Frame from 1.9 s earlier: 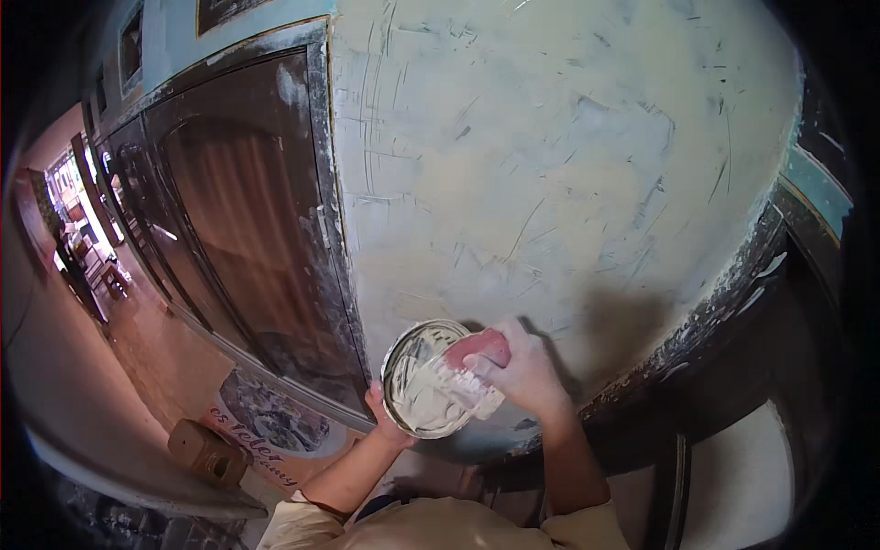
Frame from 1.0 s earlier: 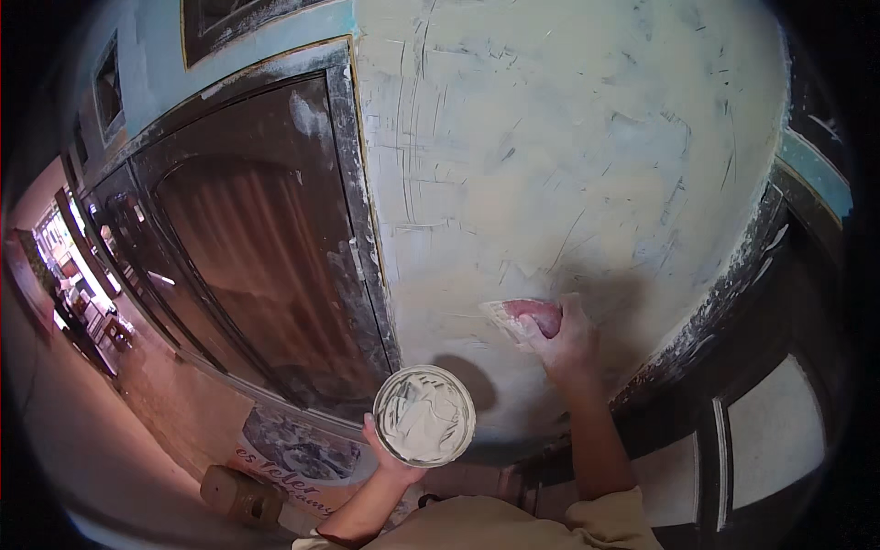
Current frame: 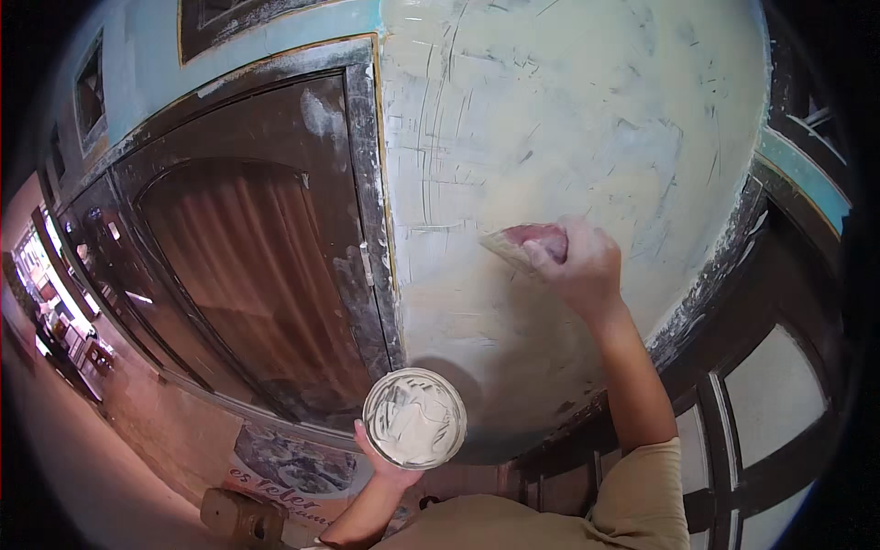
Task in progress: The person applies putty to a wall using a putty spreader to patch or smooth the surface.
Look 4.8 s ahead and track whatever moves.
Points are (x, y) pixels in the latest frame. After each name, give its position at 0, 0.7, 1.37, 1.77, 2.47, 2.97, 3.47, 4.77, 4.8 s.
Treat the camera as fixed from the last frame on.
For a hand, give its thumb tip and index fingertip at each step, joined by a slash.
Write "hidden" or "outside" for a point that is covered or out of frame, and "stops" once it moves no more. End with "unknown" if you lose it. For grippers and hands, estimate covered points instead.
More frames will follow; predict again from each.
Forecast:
round putty container: (414, 419) (359, 412) hidden hidden (393, 424) (412, 424) (403, 427) (422, 409) (423, 409)
red putty spreader: (527, 246) (487, 346) (432, 398) (452, 368) (485, 371) (473, 387) (523, 360) (502, 381) (503, 380)
left hand: (354, 420)/(403, 389) (294, 420)/(344, 379) unknown
right hand: (535, 242)/(557, 230) (503, 338)/(514, 323) (455, 390)/(453, 365) (475, 385)/(478, 356) (502, 398)/(489, 365) (492, 401)/(482, 382) (541, 377)/(532, 354) (531, 401)/(524, 387) (532, 400)/(525, 385)

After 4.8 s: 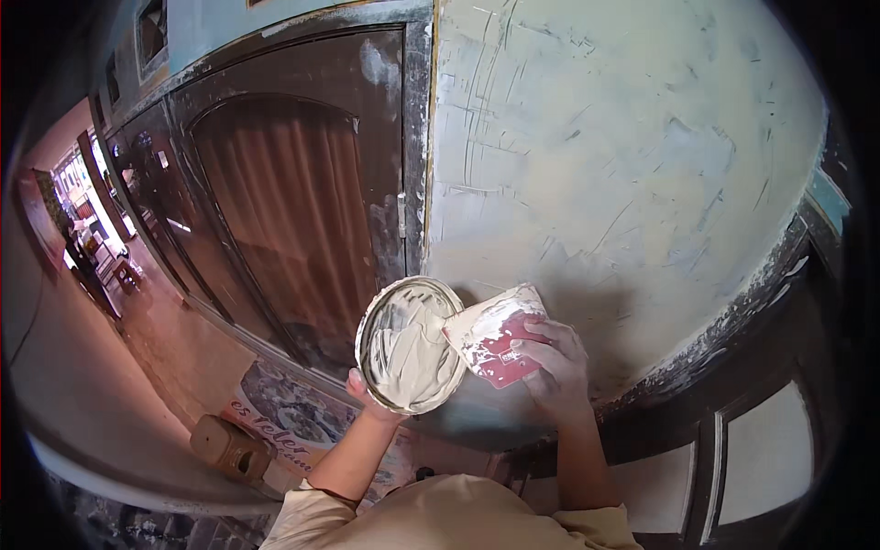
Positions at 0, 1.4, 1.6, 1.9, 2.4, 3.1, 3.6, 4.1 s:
round putty container: (411, 345) (425, 380) (412, 376) (407, 376) (395, 382) (358, 398) (354, 410) (354, 419)
red putty spreader: (498, 334) (637, 147) (622, 134) (654, 99) (661, 75) outside outside outside
left hand: (350, 355)/(412, 311) (368, 366)/(431, 349) (355, 363)/(413, 345) (350, 363)/(408, 345) (340, 367)/(398, 352) (301, 386)/(363, 367) (295, 397)/(360, 377) (294, 407)/(359, 384)
right hand: (523, 364)/(518, 344) (665, 154)/(680, 145) (644, 130)/(669, 128) (666, 96)/(692, 98) (679, 73)/(706, 79) outside outside outside

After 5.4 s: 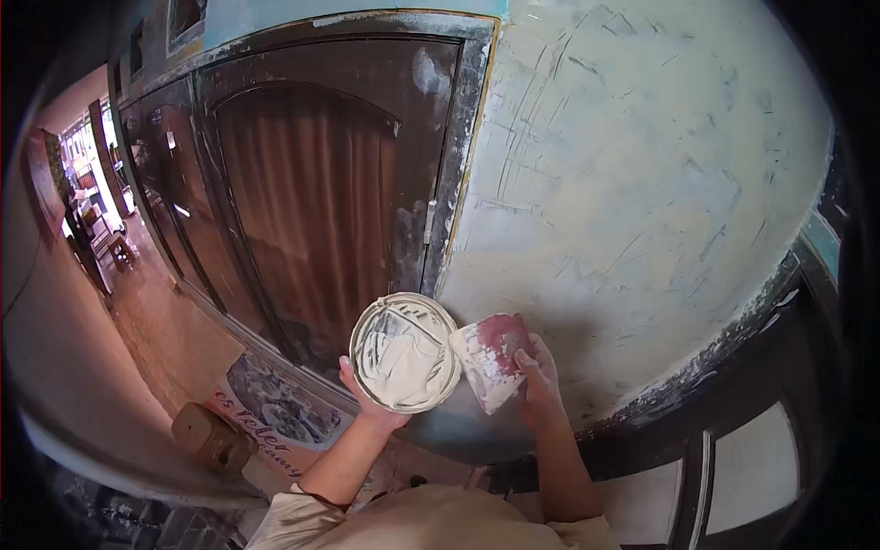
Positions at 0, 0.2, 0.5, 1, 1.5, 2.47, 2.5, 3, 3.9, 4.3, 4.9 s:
round putty container: (406, 353) (413, 359) (427, 365) (478, 364) (502, 358) (500, 389) (498, 388) (456, 352) (430, 340) (420, 335) (448, 336)
red putty spreader: (492, 357) (495, 362) (496, 367) (539, 363) (559, 365) (634, 298) (644, 279) (651, 74) (619, 26) (734, 17) (663, 79)
left hand: (337, 355)/(395, 322) (344, 364)/(404, 329) (362, 375)/(418, 334) (423, 368)/(472, 334) (456, 362)/(491, 333) (449, 404)/(483, 362) (446, 403)/(480, 361) (393, 349)/(443, 317) unknown
right hand: (518, 350)/(514, 340) (521, 348)/(512, 335) (525, 352)/(515, 339) (562, 347)/(552, 336) (576, 364)/(576, 355) (643, 302)/(661, 283) (652, 285)/(671, 267) (655, 71)/(688, 65) (634, 8)/(674, 12) unknown

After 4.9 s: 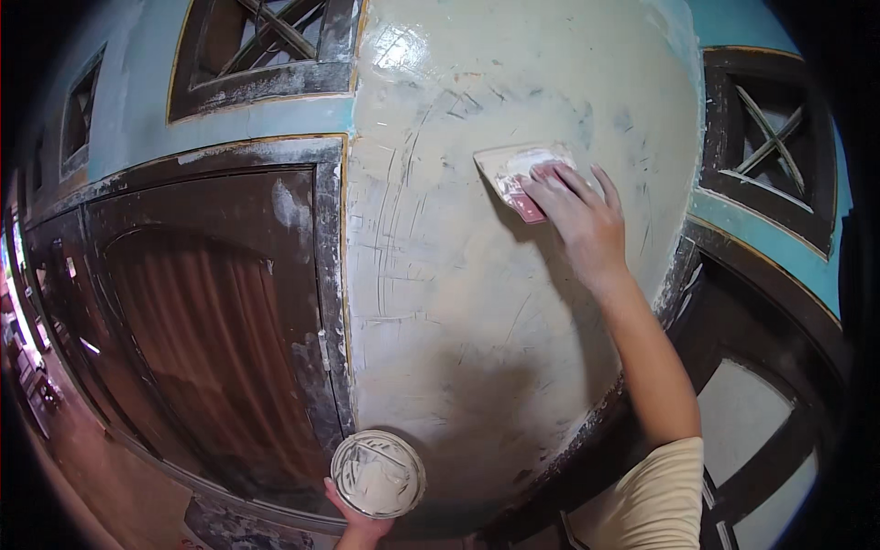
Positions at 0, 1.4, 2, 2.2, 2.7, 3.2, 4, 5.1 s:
round putty container: (378, 474) (367, 446) (400, 458) (406, 457) (424, 453) (490, 454) hidden (556, 457)
red putty spreader: (520, 175) (408, 444) (437, 449) (442, 449) (469, 445) (564, 428) (600, 400) (605, 417)
left hand: (323, 479)/(366, 449) (321, 453)/(361, 426) (353, 460)/(391, 437) (360, 459)/(397, 436) (380, 454)/(411, 434) (453, 459)/(475, 434) unknown
right hand: (557, 209)/(540, 186) (426, 434)/(419, 425) (457, 438)/(450, 432) (463, 436)/(457, 426) (481, 437)/(484, 416) (575, 433)/(571, 430) (608, 399)/(609, 399) (614, 417)/(612, 413)

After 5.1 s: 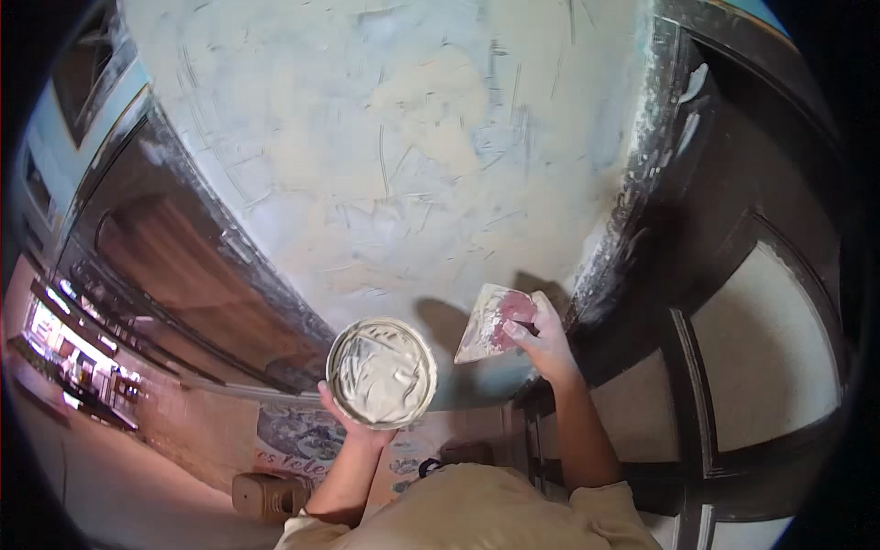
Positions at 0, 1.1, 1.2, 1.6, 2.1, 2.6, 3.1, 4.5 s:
round putty container: (381, 374) (357, 393) (350, 394) (312, 400) (245, 394) (231, 378) (242, 370) (252, 403)
red putty spreader: (495, 322) (430, 393) (433, 393) (451, 358) outside outside outside outside
left hand: (316, 382)/(366, 343) (293, 407)/(345, 362) (285, 407)/(334, 360) (246, 409)/(295, 362) (192, 407)/(226, 359) (184, 388)/(216, 343) (189, 383)/(223, 337) (201, 407)/(240, 367)
right hand: (510, 324)/(516, 315) (441, 377)/(435, 365) (448, 380)/(447, 367) (474, 348)/(489, 325) unknown

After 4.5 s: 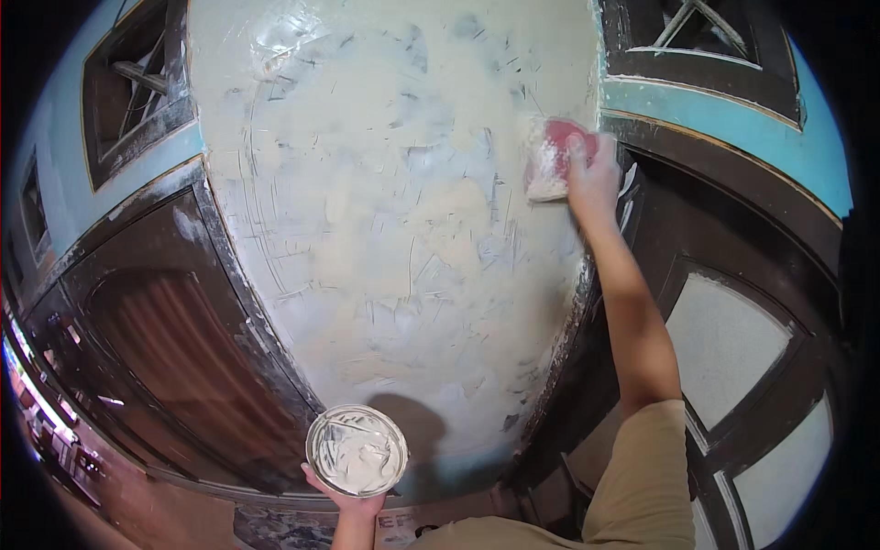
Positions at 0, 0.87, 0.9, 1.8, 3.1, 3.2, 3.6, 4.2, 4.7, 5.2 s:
round putty container: (356, 451) (380, 462) (379, 460) (384, 451) (375, 469) (369, 470) (347, 454) (343, 466) (337, 465) (364, 465)
red putty spreader: (557, 159) (579, 186) (572, 183) (538, 218) (572, 215) (552, 256) (441, 422) (405, 452) (404, 452) (507, 349)
left hand: (301, 464)/(338, 424) (324, 476)/(361, 435) (323, 475)/(361, 434) (330, 470)/(364, 428) (319, 488)/(352, 444) (313, 487)/(347, 445) (293, 470)/(329, 430) (291, 485)/(330, 442) (286, 482)/(320, 442) (309, 482)/(343, 440)
right hand: (563, 141)/(580, 138) (592, 185)/(602, 182) (588, 189)/(600, 183) (536, 257)/(526, 239) (584, 216)/(595, 213) (568, 254)/(574, 248) (462, 414)/(454, 398) (413, 435)/(401, 422) (421, 439)/(422, 427) (516, 348)/(511, 340)

